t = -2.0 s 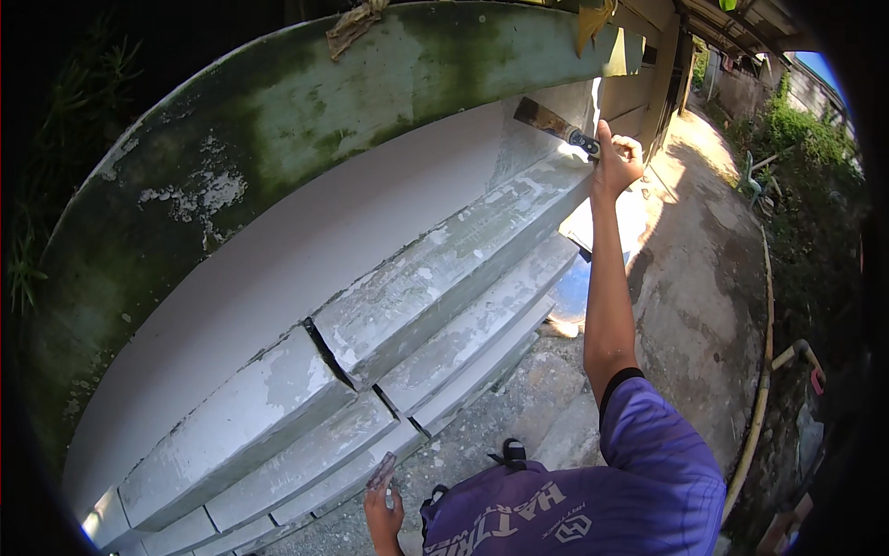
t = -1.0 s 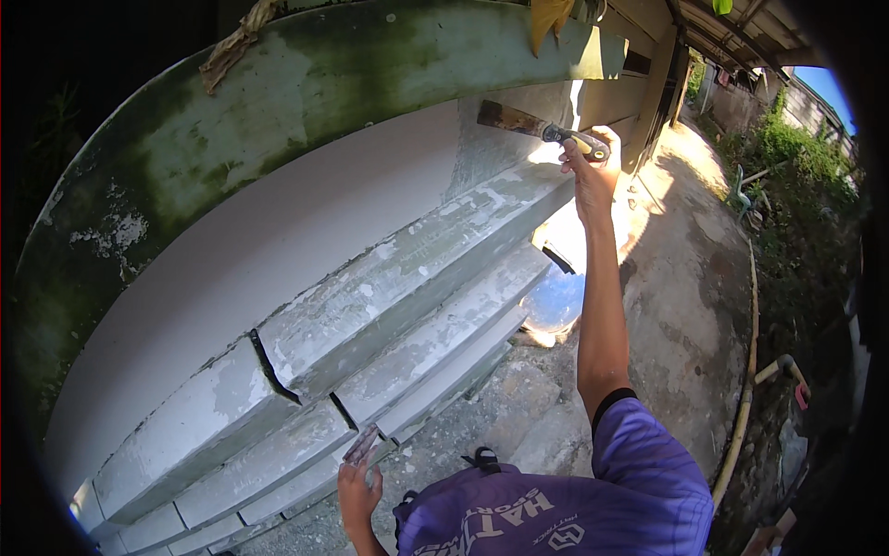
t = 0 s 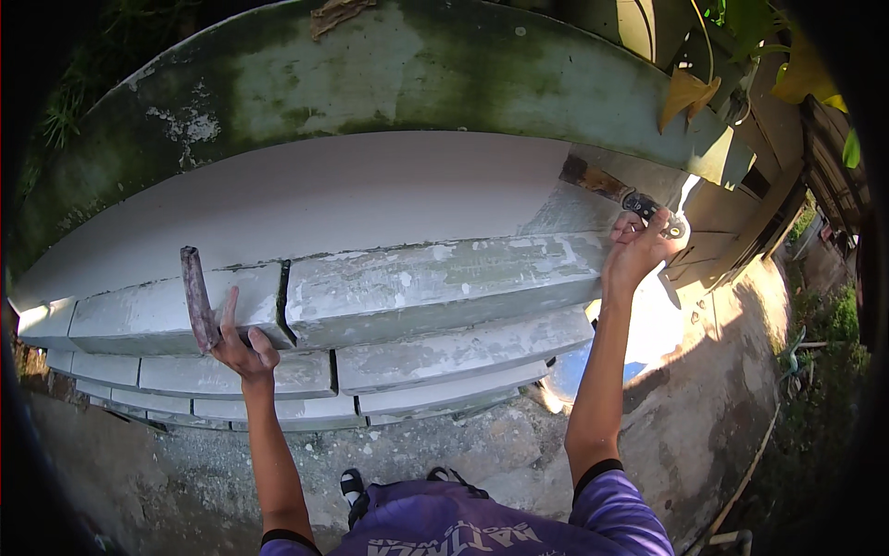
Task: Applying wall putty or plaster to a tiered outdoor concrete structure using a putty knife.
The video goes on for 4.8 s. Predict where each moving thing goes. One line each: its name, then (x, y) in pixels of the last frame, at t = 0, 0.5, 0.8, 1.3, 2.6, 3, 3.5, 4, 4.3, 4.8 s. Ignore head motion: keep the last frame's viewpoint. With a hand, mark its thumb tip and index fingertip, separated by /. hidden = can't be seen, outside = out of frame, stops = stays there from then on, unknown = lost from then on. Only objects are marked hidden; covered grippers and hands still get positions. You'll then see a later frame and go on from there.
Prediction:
rusty putty knife with black and yellow handle: (625, 196) (620, 229) (602, 386) (528, 502) (497, 517) (545, 548) (592, 539) (593, 443) (584, 427) (608, 306)
folded reddish dusty sandpaper: (197, 297) (199, 304) (204, 305) (216, 297) (322, 276) (536, 255) (530, 445) (398, 455) (390, 449) (388, 445)
left hand: (248, 326)/(229, 292) (250, 334)/(236, 304) (257, 334)/(244, 307) (267, 338)/(254, 305) (376, 348)/(364, 292) (565, 322)/(553, 277) (527, 480)/(524, 467) (418, 480)/(414, 473) (406, 476)/(405, 468) (403, 472)/(403, 462)
right hand: (675, 214)/(656, 217) (664, 258)/(675, 259) (625, 418)/(624, 414) (544, 522)/(540, 521) (520, 541)/(519, 541) outside outside (594, 474)/(591, 451) (592, 453)/(580, 440) (620, 334)/(633, 319)

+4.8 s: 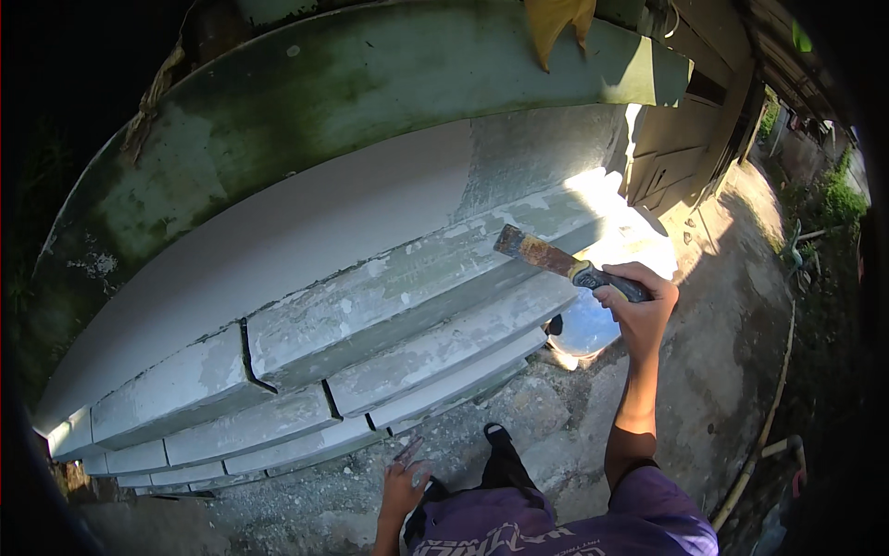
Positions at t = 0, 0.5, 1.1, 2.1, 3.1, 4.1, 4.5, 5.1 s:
rusty putty knife with black and yellow handle: (572, 268) (556, 173) (545, 161) (556, 166) (556, 179) (550, 185) (586, 170) (554, 151)
folded reddish dusty sandpaper: (407, 453) (424, 418) (399, 439) (378, 447) (382, 446) (384, 360) stops
left hand: (428, 476)/(426, 465) (449, 440)/(442, 428) (422, 456)/(416, 444) (399, 469)/(393, 458) (400, 467)/(396, 457) (389, 391)/(391, 382) (395, 388)/(394, 375) (397, 389)/(393, 374)
right hand: (592, 295)/(603, 275) (572, 181)/(585, 170) (569, 166)/(581, 154) (599, 147)/(603, 164) (586, 162)/(626, 172) (580, 166)/(609, 180) (596, 158)/(616, 171) (589, 136)/(614, 148)

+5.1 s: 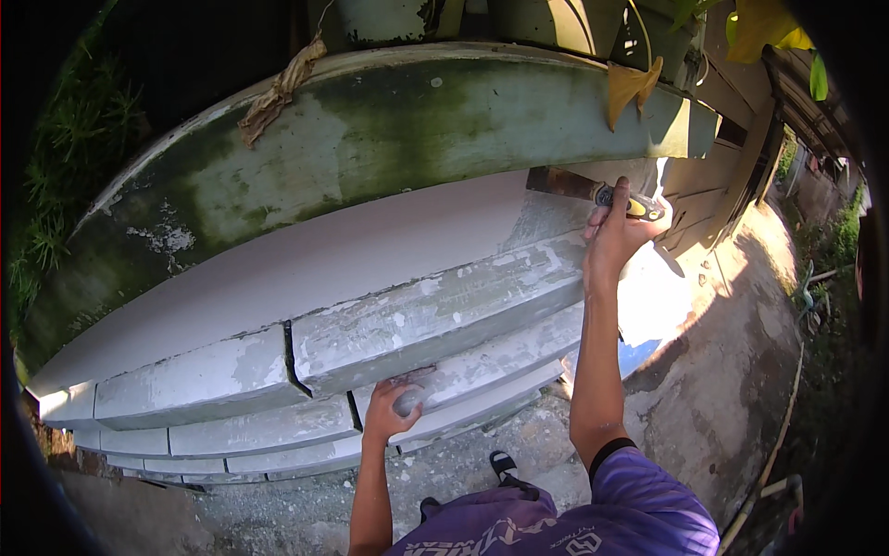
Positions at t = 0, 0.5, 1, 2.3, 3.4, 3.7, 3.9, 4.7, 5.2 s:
rusty putty knife with black and yellow handle: (594, 192) (593, 200) (600, 320) (581, 243) (585, 234) (576, 237) (582, 234) (560, 240) (564, 334)
right hand: (627, 181)/(647, 193) (626, 194)/(653, 208) (624, 344)/(649, 355) (590, 263)/(601, 244) (589, 255)/(604, 240) (588, 257)/(604, 241) (591, 255)/(607, 240) (562, 276)/(577, 250) (559, 362)/(581, 341)

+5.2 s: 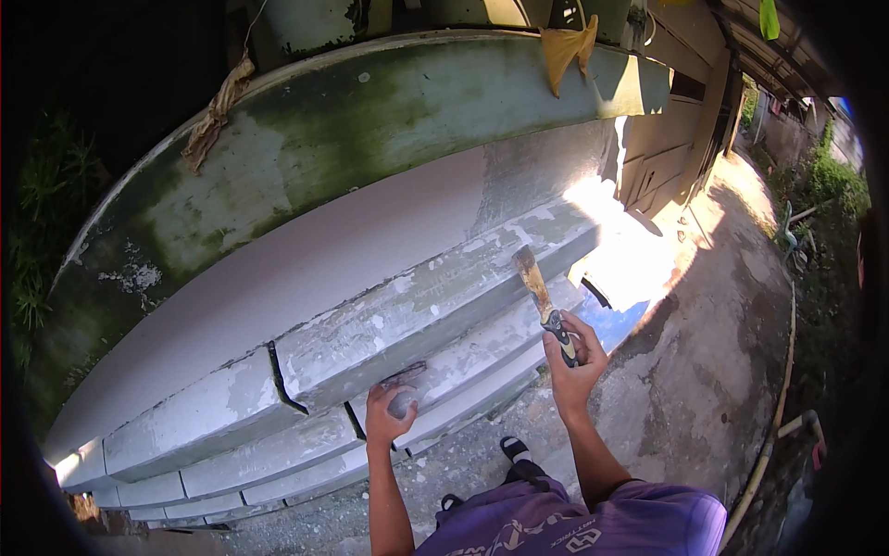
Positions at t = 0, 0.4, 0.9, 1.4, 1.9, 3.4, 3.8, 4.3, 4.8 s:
rusty putty knife with black and yellow handle: (546, 309) (549, 396) (560, 365) (528, 217) (527, 197) (513, 172) (546, 311) (543, 420) (556, 296)
folded reddish dusty sandpaper: (401, 375) (406, 375) (406, 377) (398, 387) (394, 397) (402, 379) (407, 379) stops
right hand: (546, 337)/(564, 312) (550, 422)/(564, 405) (560, 394)/(561, 379) (536, 251)/(543, 215) (529, 225)/(540, 190) (509, 199)/(525, 168) (545, 336)/(564, 309) (546, 443)/(538, 422) (571, 333)/(586, 306)

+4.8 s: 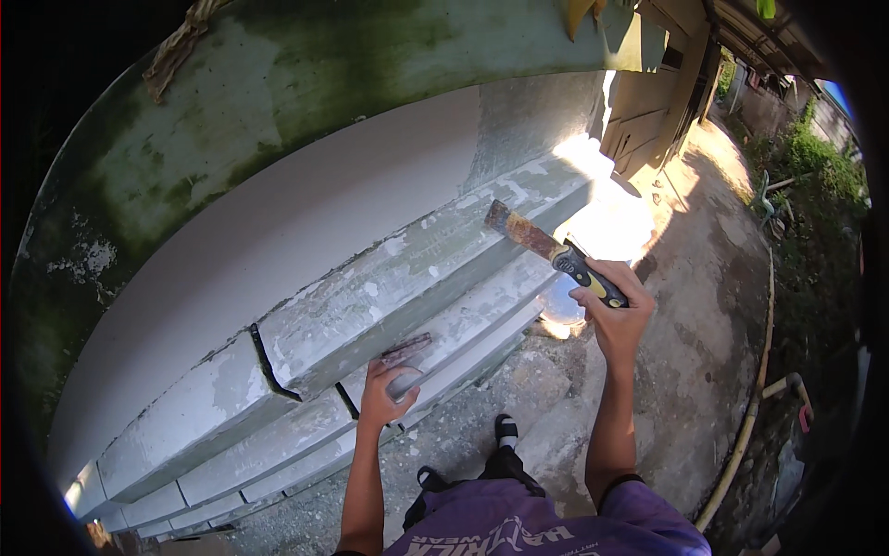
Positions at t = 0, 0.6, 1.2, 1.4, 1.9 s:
rusty putty knife with black and yellow handle: (558, 254) (546, 168) (543, 163) (560, 178) (579, 337)
folded reddish dusty sandpaper: (404, 350) (391, 363) (399, 355) (400, 354) (409, 351)
right hand: (575, 292)/(589, 264) (566, 180)/(572, 164) (565, 171)/(572, 158) (583, 191)/(588, 185) (592, 352)/(576, 351)

